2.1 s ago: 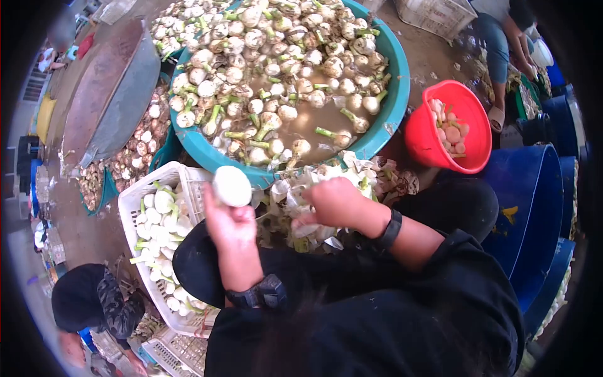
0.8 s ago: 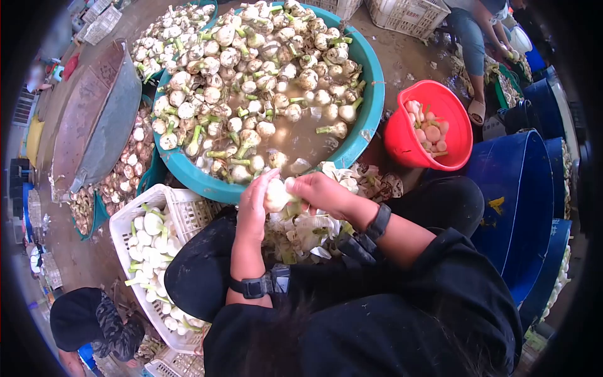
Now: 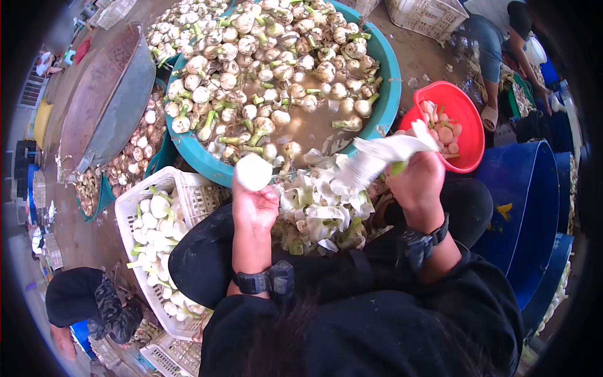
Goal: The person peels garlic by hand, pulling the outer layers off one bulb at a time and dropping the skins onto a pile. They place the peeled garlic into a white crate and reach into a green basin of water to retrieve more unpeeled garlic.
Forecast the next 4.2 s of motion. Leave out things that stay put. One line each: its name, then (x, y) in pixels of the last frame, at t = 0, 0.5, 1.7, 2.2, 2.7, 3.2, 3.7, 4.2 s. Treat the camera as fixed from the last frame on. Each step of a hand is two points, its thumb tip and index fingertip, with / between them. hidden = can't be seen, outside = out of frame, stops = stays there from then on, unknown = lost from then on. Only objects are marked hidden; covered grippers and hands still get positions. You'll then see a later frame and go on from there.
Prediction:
garlic bulb: (352, 123) hidden (302, 178) (272, 170) (302, 202) (320, 184) (292, 174) (211, 214)
left hand: (238, 168)/(252, 166) (173, 189)/(185, 183) (311, 185)/(304, 161) (258, 173)/(264, 163) (277, 209)/(304, 208) (308, 200)/(308, 184) (277, 196)/(277, 186) (186, 220)/(192, 210)
right hand: (416, 140)/(399, 135) (342, 124)/(341, 115) (314, 166)/(315, 168) (330, 217)/(319, 202) (333, 225)/(331, 223) (316, 203)/(314, 216) (321, 201)/(309, 188) (333, 205)/(334, 193)

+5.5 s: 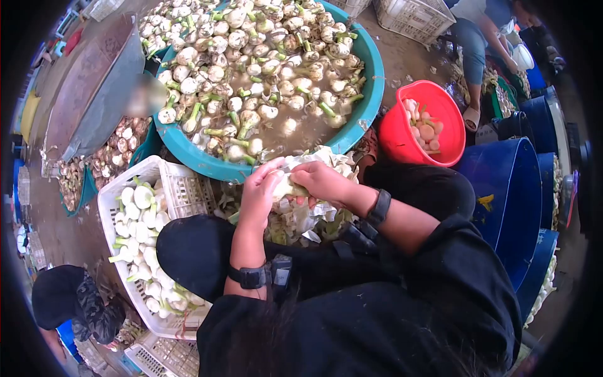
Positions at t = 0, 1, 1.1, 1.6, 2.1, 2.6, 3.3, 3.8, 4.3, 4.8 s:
garlic bulb: (285, 184) (231, 183) (199, 198) (143, 295) hidden hidden hidden hidden hidden hidden
garlic bulb: hidden (282, 137) (282, 137) (282, 137) hidden hidden (278, 172) (249, 161) (250, 173) (241, 171)
left hand: (274, 166)/(284, 162) (218, 172)/(231, 168) (175, 193)/(182, 183) (125, 284)/(131, 286) (225, 157)/(201, 152) (275, 159)/(270, 162) (270, 151)/(276, 151) (247, 158)/(247, 149) (218, 157)/(229, 163) (209, 159)/(224, 162)
right hand: (291, 178)/(291, 189) (375, 137)/(354, 130) (300, 208)/(284, 186) (343, 189)/(344, 188) (275, 139)/(270, 135) (274, 185)/(285, 185) (287, 178)/(289, 184) (306, 161)/(295, 168) (275, 184)/(274, 152) (257, 181)/(265, 183)

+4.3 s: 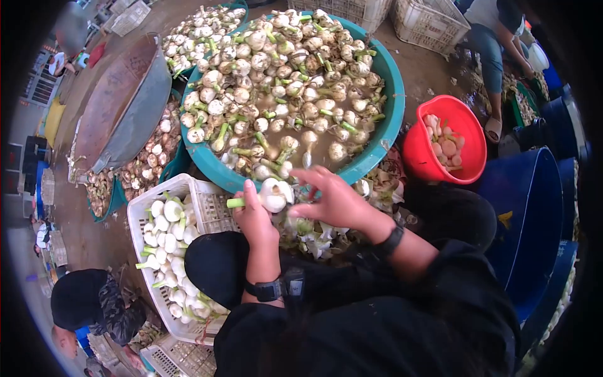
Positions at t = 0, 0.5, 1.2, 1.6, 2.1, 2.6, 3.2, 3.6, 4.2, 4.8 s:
garlic bulb: (337, 152) (337, 152) (307, 154) (294, 186) (313, 194) (272, 179) hidden hidden hidden hidden
garlic bulb: hidden hidden hidden hidden (359, 140) (359, 140) (333, 141) (295, 181) (312, 192) (268, 175)
left hand: (244, 180)/(255, 186) (236, 182)/(250, 184) (244, 188)/(239, 179) (287, 170)/(292, 173) (314, 200)/(316, 172) (256, 175)/(262, 178) (178, 238)/(160, 229) (288, 165)/(290, 164) (318, 195)/(308, 167) (246, 175)/(257, 177)
right hand: (296, 208)/(295, 178) (280, 204)/(288, 205) (313, 151)/(320, 160) (310, 193)/(314, 194) (318, 177)/(319, 186) (328, 219)/(335, 214) (329, 151)/(335, 147) (315, 193)/(319, 192) (318, 178)/(321, 184) (356, 189)/(339, 171)

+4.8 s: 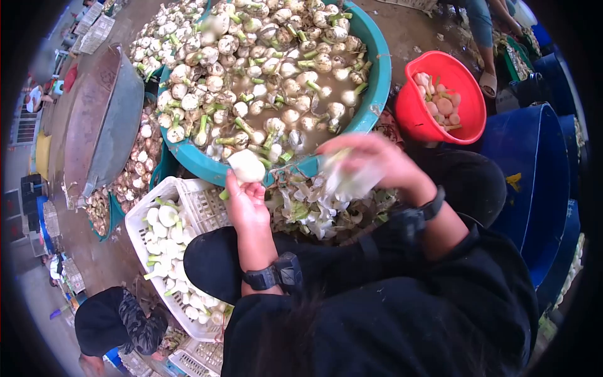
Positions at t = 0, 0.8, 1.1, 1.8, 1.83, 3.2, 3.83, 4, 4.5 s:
garlic bulb: (246, 167) (264, 182) (250, 178) (164, 242) (156, 258) hidden hidden hidden hidden
garlic bulb: hidden hidden hidden hidden hidden (296, 160) (259, 171) (274, 177) (361, 116)
left hand: (227, 168)/(240, 168) (232, 171)/(242, 171) (228, 170)/(242, 166) (144, 243)/(144, 243) (137, 258)/(136, 258) (291, 176)/(296, 162) (239, 166)/(251, 161) (245, 164)/(257, 158) (245, 159)/(239, 153)
right hand: (344, 169)/(324, 149) (281, 166)/(292, 182) (282, 194)/(299, 188) (295, 130)/(311, 128) (299, 124)/(313, 123) (296, 159)/(299, 168) (315, 182)/(315, 168) (293, 163)/(294, 153) (361, 84)/(315, 92)

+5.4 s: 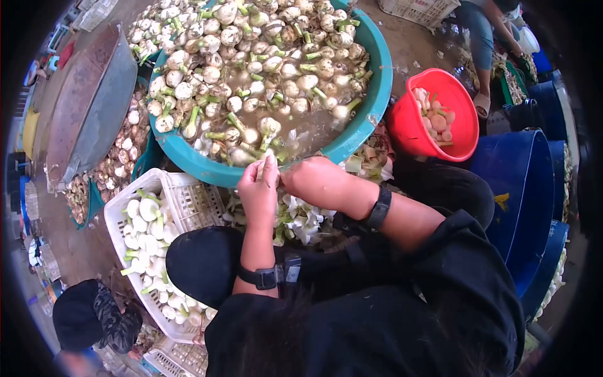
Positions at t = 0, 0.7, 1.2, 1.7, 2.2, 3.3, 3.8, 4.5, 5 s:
garlic bulb: (269, 171) (286, 163) (260, 156) (263, 162) (250, 169) (238, 173) hidden hidden hidden
garlic bulb: (340, 111) (340, 111) (340, 111) (340, 111) (340, 111) (340, 111) (341, 112) (279, 171) (294, 163)
left hand: (267, 153)/(270, 159) (294, 176)/(294, 156) (244, 159)/(240, 157) (254, 168)/(245, 169) (224, 167)/(234, 167) (220, 173)/(240, 166) (111, 273)/(108, 267) (264, 155)/(274, 153) (300, 180)/(302, 164)
right hand: (297, 184)/(301, 185) (296, 150)/(291, 159) (321, 171)/(322, 157) (314, 159)/(319, 163) (316, 172)/(327, 172) (257, 181)/(271, 180) (351, 113)/(350, 109) (295, 171)/(292, 184) (307, 148)/(300, 160)

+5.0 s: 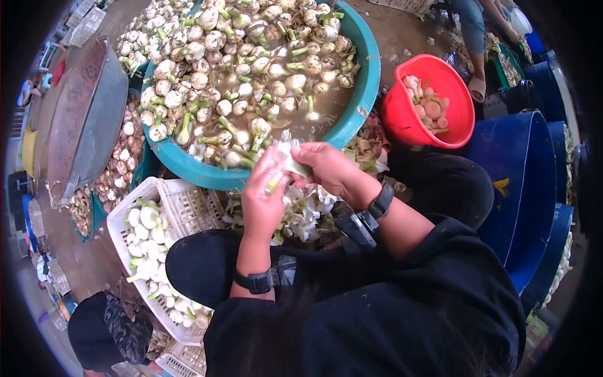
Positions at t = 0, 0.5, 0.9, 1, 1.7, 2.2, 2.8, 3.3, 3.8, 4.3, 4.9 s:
garlic bulb: (282, 162) hidden hidden hidden (373, 129) (264, 182) hidden hidden hidden hidden hidden
garlic bulb: hidden hidden hidden hidden hidden (314, 128) (308, 114) (272, 169) (279, 176) (286, 167) (257, 165)
left hand: (289, 179)/(289, 163) (216, 169)/(233, 187) (267, 169)/(279, 175) (274, 165)/(279, 171) (298, 162)/(295, 162) (237, 174)/(262, 160) (111, 262)/(105, 268) (271, 150)/(279, 166) (284, 175)/(278, 156) (278, 172)/(278, 163) (252, 175)/(241, 170)
right hand: (292, 146)/(286, 159) (376, 103)/(355, 96) (348, 143)/(351, 144) (368, 121)/(371, 121) (365, 132)/(379, 125) (300, 167)/(295, 145) (314, 124)/(314, 118) (281, 175)/(287, 177) (284, 170)/(284, 174) (298, 152)/(291, 159) (282, 165)/(288, 169)

